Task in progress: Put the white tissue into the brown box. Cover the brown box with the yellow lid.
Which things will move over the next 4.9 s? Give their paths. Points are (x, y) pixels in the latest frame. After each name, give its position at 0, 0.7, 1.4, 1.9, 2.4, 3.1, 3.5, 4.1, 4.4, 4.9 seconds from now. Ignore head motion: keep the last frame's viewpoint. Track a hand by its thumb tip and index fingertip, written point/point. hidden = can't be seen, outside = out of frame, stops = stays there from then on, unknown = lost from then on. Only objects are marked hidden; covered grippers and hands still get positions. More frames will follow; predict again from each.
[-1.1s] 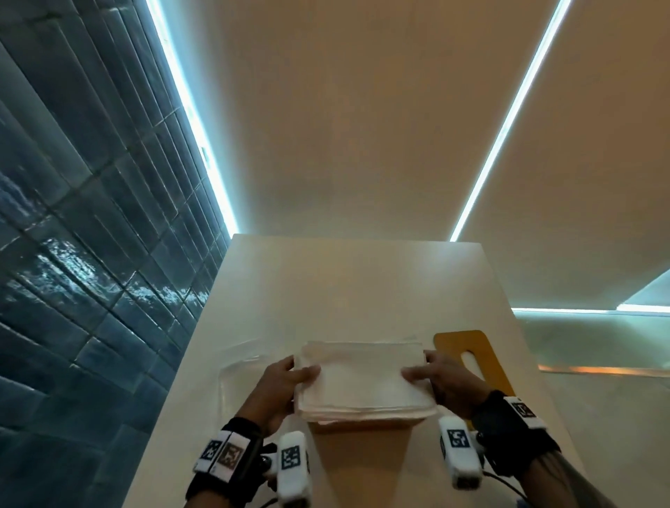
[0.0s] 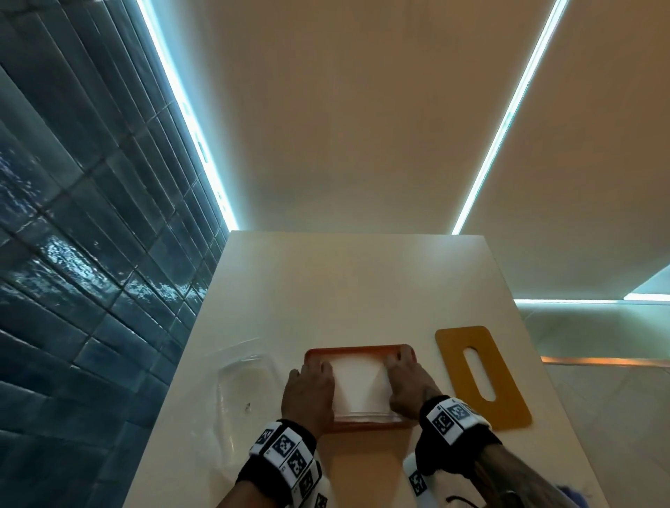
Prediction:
yellow slotted lid: (482, 376) (482, 376) (483, 372) (484, 369) (395, 364) (370, 386) stops
left hand: (315, 397)/(325, 370) (321, 409)/(332, 371) (272, 460)/(282, 426) (337, 375)/(337, 353) (341, 337)/(332, 316) (326, 375)/(313, 360) (322, 377)/(310, 360) (320, 381)/(312, 343) (349, 398)/(325, 344) (340, 435)/(334, 344)
right hand: (403, 392)/(392, 373) (396, 411)/(387, 367) (451, 402)/(474, 382) (453, 398)/(471, 387) (404, 421)/(403, 375) (415, 368)/(418, 346) (407, 370)/(412, 347) (398, 373)/(409, 339) (393, 375)/(406, 343) (387, 430)/(395, 341)

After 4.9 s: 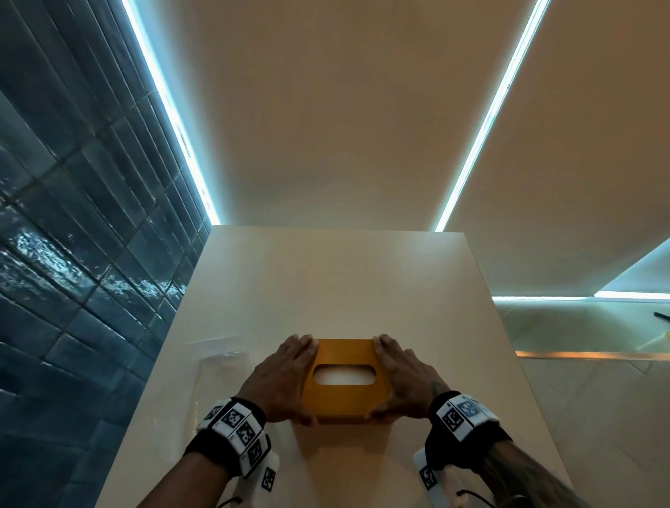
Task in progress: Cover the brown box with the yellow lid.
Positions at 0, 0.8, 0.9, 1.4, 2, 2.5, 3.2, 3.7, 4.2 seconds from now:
white tissue stack: (344, 376) (335, 377) (335, 379) (334, 380) (347, 376) (350, 373) (352, 366) (357, 369) (361, 369)
left hand: (319, 425)/(315, 337) (328, 371)/(327, 374) (328, 369)/(327, 372) (327, 369)/(326, 379) (339, 370)/(342, 368) (335, 360)/(335, 362) (332, 347)/(330, 355) (350, 370)/(353, 350) (351, 361)/(352, 354)
right hand: (366, 419)/(376, 334) (352, 376)/(355, 381) (351, 376)/(362, 383) (352, 373)/(358, 364) (353, 369)/(358, 370) (348, 376)/(354, 367) (355, 394)/(370, 365) (358, 400)/(370, 375) (364, 400)/(373, 391)

